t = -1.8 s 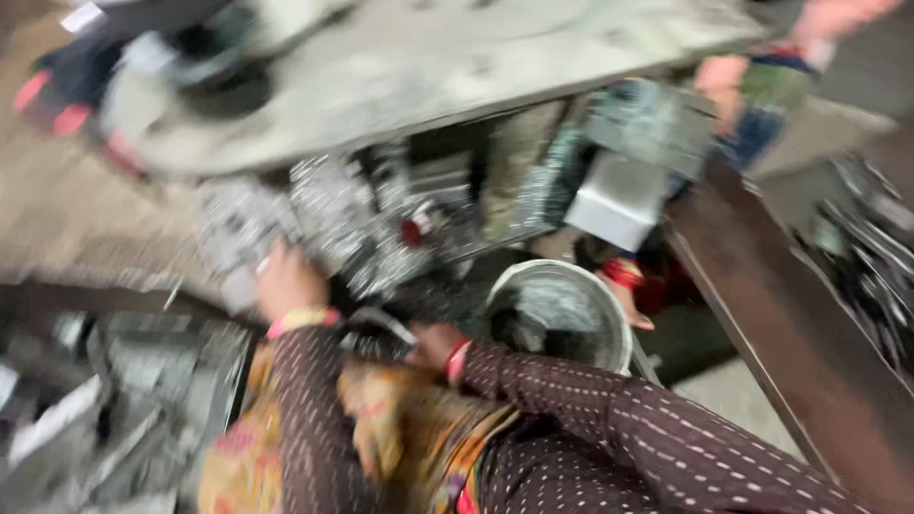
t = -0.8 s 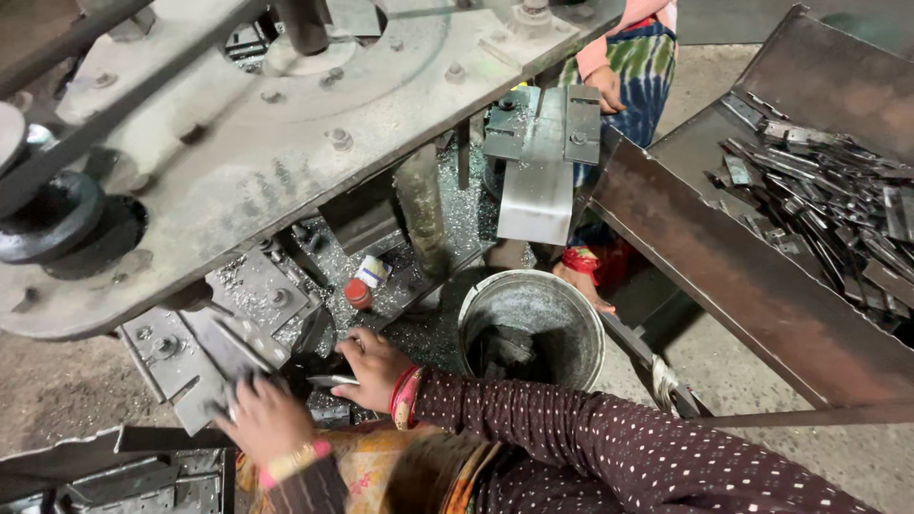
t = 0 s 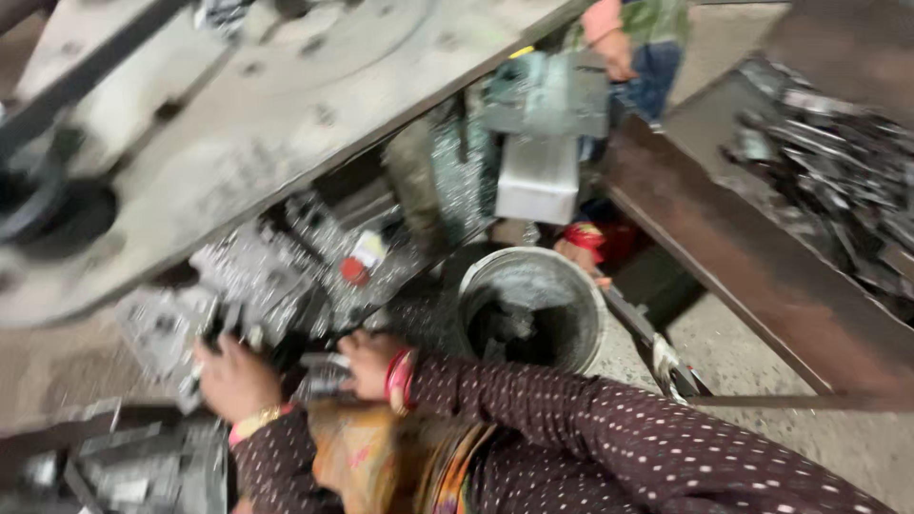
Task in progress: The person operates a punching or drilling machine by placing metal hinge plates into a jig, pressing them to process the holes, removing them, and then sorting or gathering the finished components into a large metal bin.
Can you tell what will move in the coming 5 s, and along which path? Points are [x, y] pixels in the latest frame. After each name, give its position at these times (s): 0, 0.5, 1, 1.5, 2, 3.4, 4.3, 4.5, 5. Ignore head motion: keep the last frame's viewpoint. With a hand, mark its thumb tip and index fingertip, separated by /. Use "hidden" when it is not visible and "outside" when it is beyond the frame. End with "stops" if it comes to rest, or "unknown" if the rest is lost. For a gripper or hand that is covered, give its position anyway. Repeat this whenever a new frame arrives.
metal machine lever handle: [326, 361] [356, 346] [367, 344] [379, 346] [370, 342] [368, 336] [398, 340] [397, 342] [397, 348]
steel hinge with holes: [226, 323] [238, 322] [262, 307] [265, 302] [251, 286] [243, 269] [248, 252] stops
left hand: [240, 346]/[222, 336] [274, 342]/[238, 336] [298, 342]/[276, 334] [291, 338]/[273, 331] [278, 322]/[267, 319] [275, 309]/[271, 302] outside outside outside
right hand: [349, 386]/[352, 350] [387, 369]/[392, 336] [394, 366]/[402, 337] [406, 369]/[410, 338] [399, 367]/[402, 334] [400, 363]/[402, 327] [405, 366]/[419, 330] [405, 369]/[417, 335] [404, 374]/[415, 341]

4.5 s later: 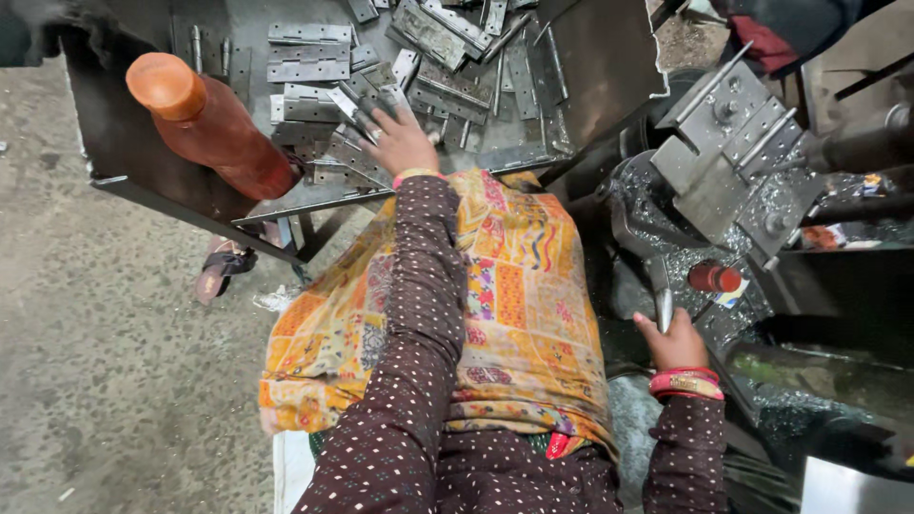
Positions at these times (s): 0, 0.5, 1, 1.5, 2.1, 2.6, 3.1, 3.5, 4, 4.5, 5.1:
metal machine lever handle: [664, 306] [657, 305] [659, 308] [655, 303] [662, 287] [660, 289] [673, 285] [653, 297] [645, 302] [660, 283] [666, 281]
steel hinge with holes: [363, 106] [375, 93] [368, 95] [410, 80] [789, 204] [778, 190] [770, 188] [778, 168] [779, 168] [790, 150] [793, 140]
left hand: [407, 124]/[392, 104] [388, 103]/[377, 95] [400, 111]/[387, 96] [399, 97]/[395, 63] [712, 261]/[743, 235] [714, 221]/[722, 202] [714, 226]/[716, 205] [726, 203]/[724, 181] [722, 209]/[720, 193] [726, 193]/[722, 186] [734, 179]/[724, 175]
right hand: [637, 315]/[668, 324] [631, 313]/[659, 321] [633, 316]/[659, 326] [632, 317]/[663, 315] [635, 311]/[665, 315] [633, 314]/[662, 317] [646, 309]/[679, 310] [631, 316]/[656, 319] [625, 317]/[649, 322] [631, 311]/[661, 312] [637, 310]/[666, 313]

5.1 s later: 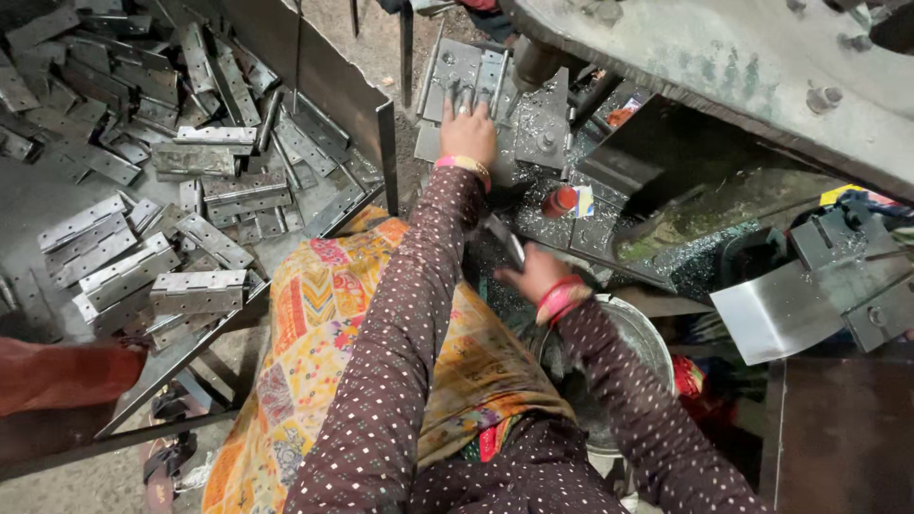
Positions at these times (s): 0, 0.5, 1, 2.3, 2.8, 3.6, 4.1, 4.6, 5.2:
metal machine lever handle: [507, 240] [503, 248] [501, 248] [503, 248] [496, 248] [507, 243] [500, 259] stops
steel hinge with holes: [491, 83] [488, 96] [487, 166] [480, 135] [480, 130] [485, 129] [483, 114] [490, 93] [485, 73]
left hand: [489, 132]/[485, 133] [483, 152]/[481, 148] [499, 197]/[499, 187] [480, 169]/[478, 153] [479, 173]/[478, 160] [486, 171]/[479, 152] [483, 173]/[478, 160] [484, 152]/[483, 139] [483, 132]/[483, 132]
right hand: [500, 279]/[527, 264] [495, 277]/[525, 267] [492, 277]/[520, 264] [495, 284]/[526, 268] [494, 286]/[521, 269] [500, 278]/[526, 265] [491, 294]/[519, 279] [493, 295]/[517, 285] [494, 289]/[517, 277]

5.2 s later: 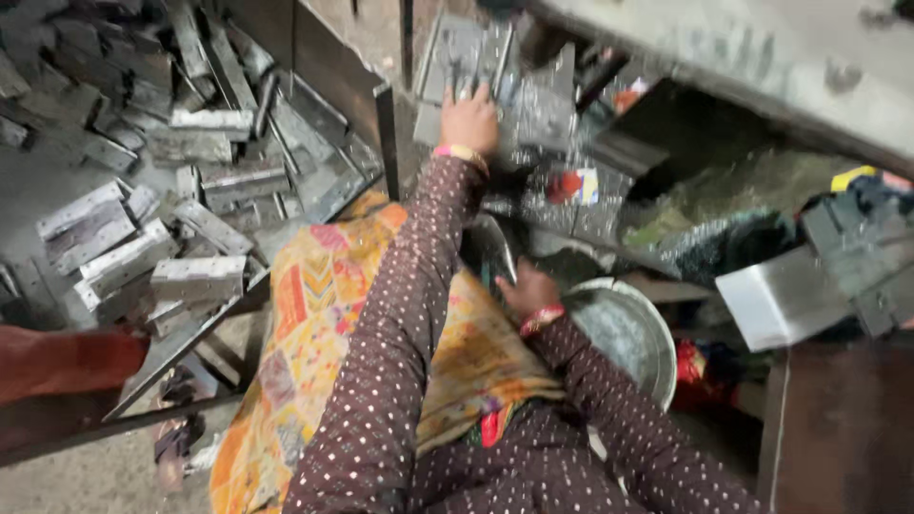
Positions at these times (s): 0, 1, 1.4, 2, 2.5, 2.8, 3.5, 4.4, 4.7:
steel hinge with holes: hidden [196, 232] [198, 230] [205, 226] [203, 219] [257, 173] [438, 141] [477, 134] [480, 129]
left hand: [491, 122]/[490, 121] [220, 244]/[207, 240] [228, 250]/[192, 244] [225, 247]/[192, 243] [214, 245]/[174, 245] [280, 184]/[243, 165] [450, 193]/[452, 154] [474, 187]/[470, 156] [478, 178]/[475, 152]

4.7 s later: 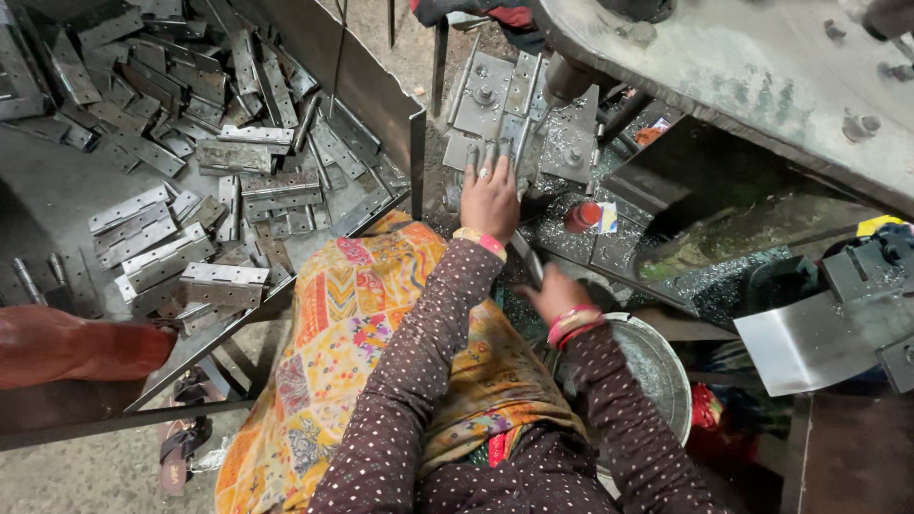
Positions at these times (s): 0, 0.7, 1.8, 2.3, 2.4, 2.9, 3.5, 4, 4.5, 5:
metal machine lever handle: [530, 261] [522, 267] [530, 247] [532, 255] [527, 240] [530, 251] [529, 249] [517, 277] [520, 258] [524, 246]
steel hinge with holes: [513, 141] [509, 122] [520, 100] [517, 105] [516, 128] [515, 158] [501, 154] [509, 145] [508, 113] [515, 111]
left hand: [510, 188]/[506, 163] [516, 160]/[508, 146] [514, 141]/[513, 136] [512, 150]/[510, 149] [511, 175]/[511, 170] [517, 183]/[522, 166] [503, 194]/[492, 165] [504, 178]/[503, 164] [512, 153]/[506, 143] [512, 156]/[509, 148]
right hand: [517, 291]/[547, 281] [517, 292]/[542, 280] [519, 283]/[550, 271] [523, 271]/[553, 257] [531, 254]/[561, 235] [538, 242]/[577, 219] [522, 265]/[550, 241] [511, 300]/[530, 288] [514, 285]/[538, 272] [514, 281]/[544, 267]

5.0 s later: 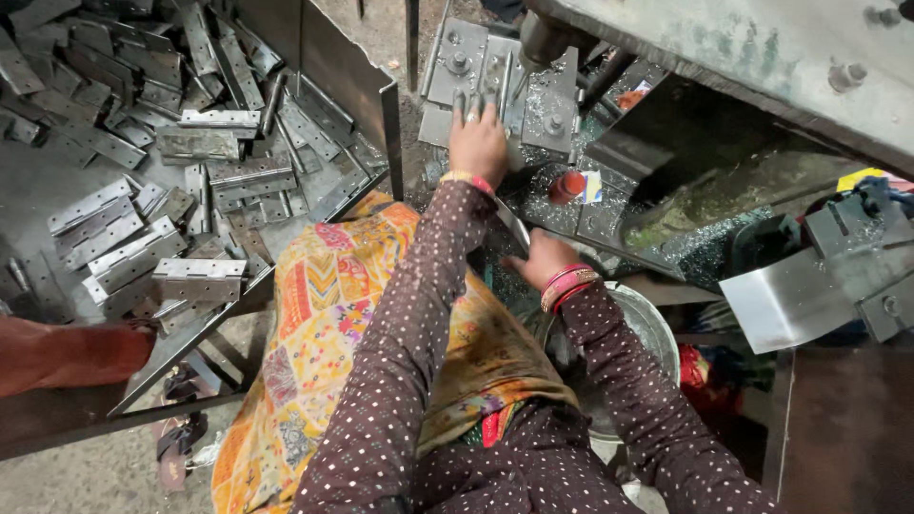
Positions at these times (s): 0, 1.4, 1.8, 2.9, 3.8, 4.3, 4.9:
metal machine lever handle: [514, 228] [511, 254] [514, 231] [516, 256] [514, 245] stops
steel hinge with holes: [498, 86] [500, 68] stops
steel hinge with holes: [199, 278] [199, 278] [199, 278] [146, 322] [482, 156] [483, 141] [487, 127]
left hand: [497, 136]/[494, 126] [500, 121]/[496, 118] [501, 121]/[498, 114] [213, 278]/[187, 278] [477, 182]/[452, 154] [491, 177]/[482, 161] [489, 169]/[484, 150]
right hand: [505, 265]/[535, 249] [503, 278]/[529, 269] [508, 270]/[538, 254] [502, 278]/[534, 275] [501, 272]/[532, 262] stops

